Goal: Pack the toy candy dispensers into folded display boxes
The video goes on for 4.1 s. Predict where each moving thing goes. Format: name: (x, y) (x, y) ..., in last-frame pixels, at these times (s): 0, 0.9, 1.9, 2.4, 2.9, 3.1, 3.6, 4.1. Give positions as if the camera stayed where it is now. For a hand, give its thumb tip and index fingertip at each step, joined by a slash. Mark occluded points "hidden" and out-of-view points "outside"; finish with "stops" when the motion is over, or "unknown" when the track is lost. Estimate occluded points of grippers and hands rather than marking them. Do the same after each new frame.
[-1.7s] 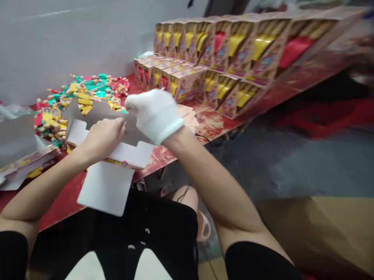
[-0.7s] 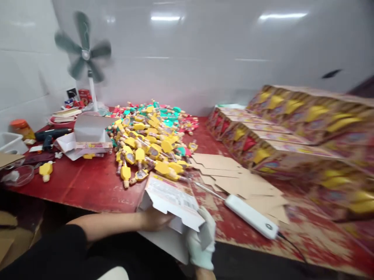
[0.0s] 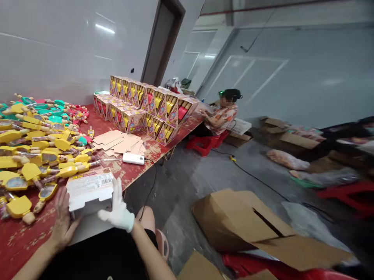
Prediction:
white printed display box: (91, 198) (98, 194) (102, 201) (122, 184) outside outside outside outside
stack of flat cardboard inserts: hidden hidden hidden hidden hidden hidden (100, 143) (87, 169)
left hand: (76, 213)/(67, 195) (82, 206)/(83, 196) (91, 214)/(75, 208) (112, 277)/outside outside outside outside (29, 236)/(25, 226)
right hand: (99, 209)/(113, 180) (110, 206)/(110, 193) (117, 195)/(119, 188) (136, 193)/(143, 170) (64, 175)/(66, 171) (85, 178)/(86, 173) (103, 154)/(106, 147) (129, 182)/(122, 174)

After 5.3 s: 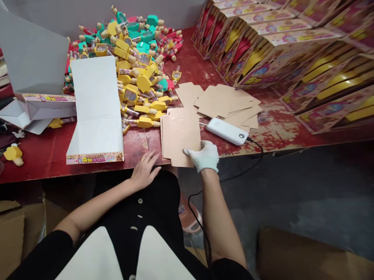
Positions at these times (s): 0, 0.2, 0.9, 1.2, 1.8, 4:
tan cardboard insert: (184, 137) (184, 139) (175, 152) (173, 161) (167, 163) (84, 126)
left hand: (161, 168)/(161, 155) (166, 166)/(164, 151) (167, 163)/(154, 148) (172, 173)/(161, 162) (168, 176)/(161, 164) (47, 130)/(36, 110)
right hand: (184, 150)/(196, 144) (185, 151)/(202, 146) (181, 169)/(193, 161) (173, 176)/(182, 163) (170, 177)/(170, 169) unknown

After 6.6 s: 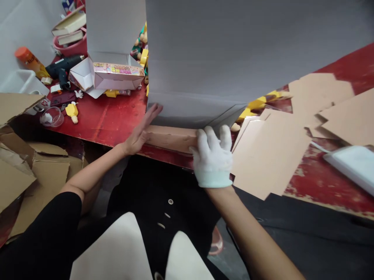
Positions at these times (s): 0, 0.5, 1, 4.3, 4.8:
white printed display box: (199, 86) (199, 89) (200, 95) hidden (148, 72)
tan cardboard insert: (178, 139) (186, 143) (185, 145) hidden (150, 124)
left hand: (145, 134)/(157, 105) (136, 124)/(150, 93) (142, 118)/(162, 98) unknown
right hand: (194, 146)/(198, 130) (154, 133)/(149, 122) (161, 139)/(148, 128) unknown

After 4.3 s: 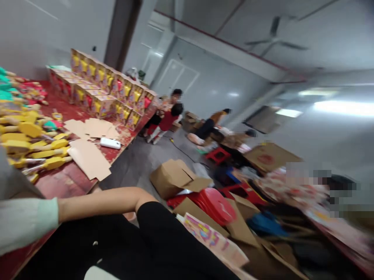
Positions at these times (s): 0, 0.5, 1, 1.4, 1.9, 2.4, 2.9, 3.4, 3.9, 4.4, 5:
tan cardboard insert: hidden outside outside outside outside outside outside (13, 248) (13, 249) (15, 244) (2, 261)
yellow toy candy dispenser: hidden (61, 171) (61, 171) (61, 171) (80, 178) (60, 224) (44, 218) outside outside outside outside

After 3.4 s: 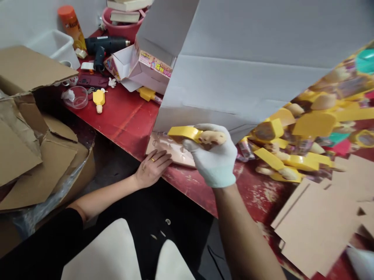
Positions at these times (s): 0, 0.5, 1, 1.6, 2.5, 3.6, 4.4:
white printed display box: (225, 82) (224, 83) (227, 85) (217, 81) (221, 73) (245, 87) (227, 127)
tan cardboard insert: (177, 152) (175, 152) (178, 152) (170, 149) (186, 143) (193, 156) (199, 162)
yellow toy candy dispenser: (187, 134) (179, 131) (194, 132) (177, 129) (180, 119) (194, 130) (185, 123)
yellow toy candy dispenser: hidden hidden hidden hidden (350, 142) (186, 152) (146, 196)
left hand: (166, 167)/(172, 160) (164, 166)/(172, 160) (165, 166)/(173, 159) (162, 165)/(173, 158) (198, 100)/(178, 81) (215, 113)/(195, 94) (144, 175)/(148, 162)
right hand: (180, 140)/(194, 128) (174, 135)/(185, 125) (189, 137)/(201, 126) (179, 133)/(182, 124) (295, 134)/(309, 127) (185, 151)/(188, 144) (152, 203)/(149, 191)

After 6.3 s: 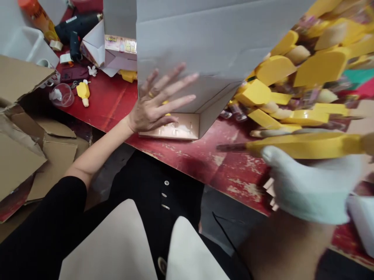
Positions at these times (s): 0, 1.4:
white printed display box: (193, 54) (193, 31)
tan cardboard insert: (174, 126) (176, 111)
left hand: (180, 119)/(183, 100) (142, 80)/(148, 85)

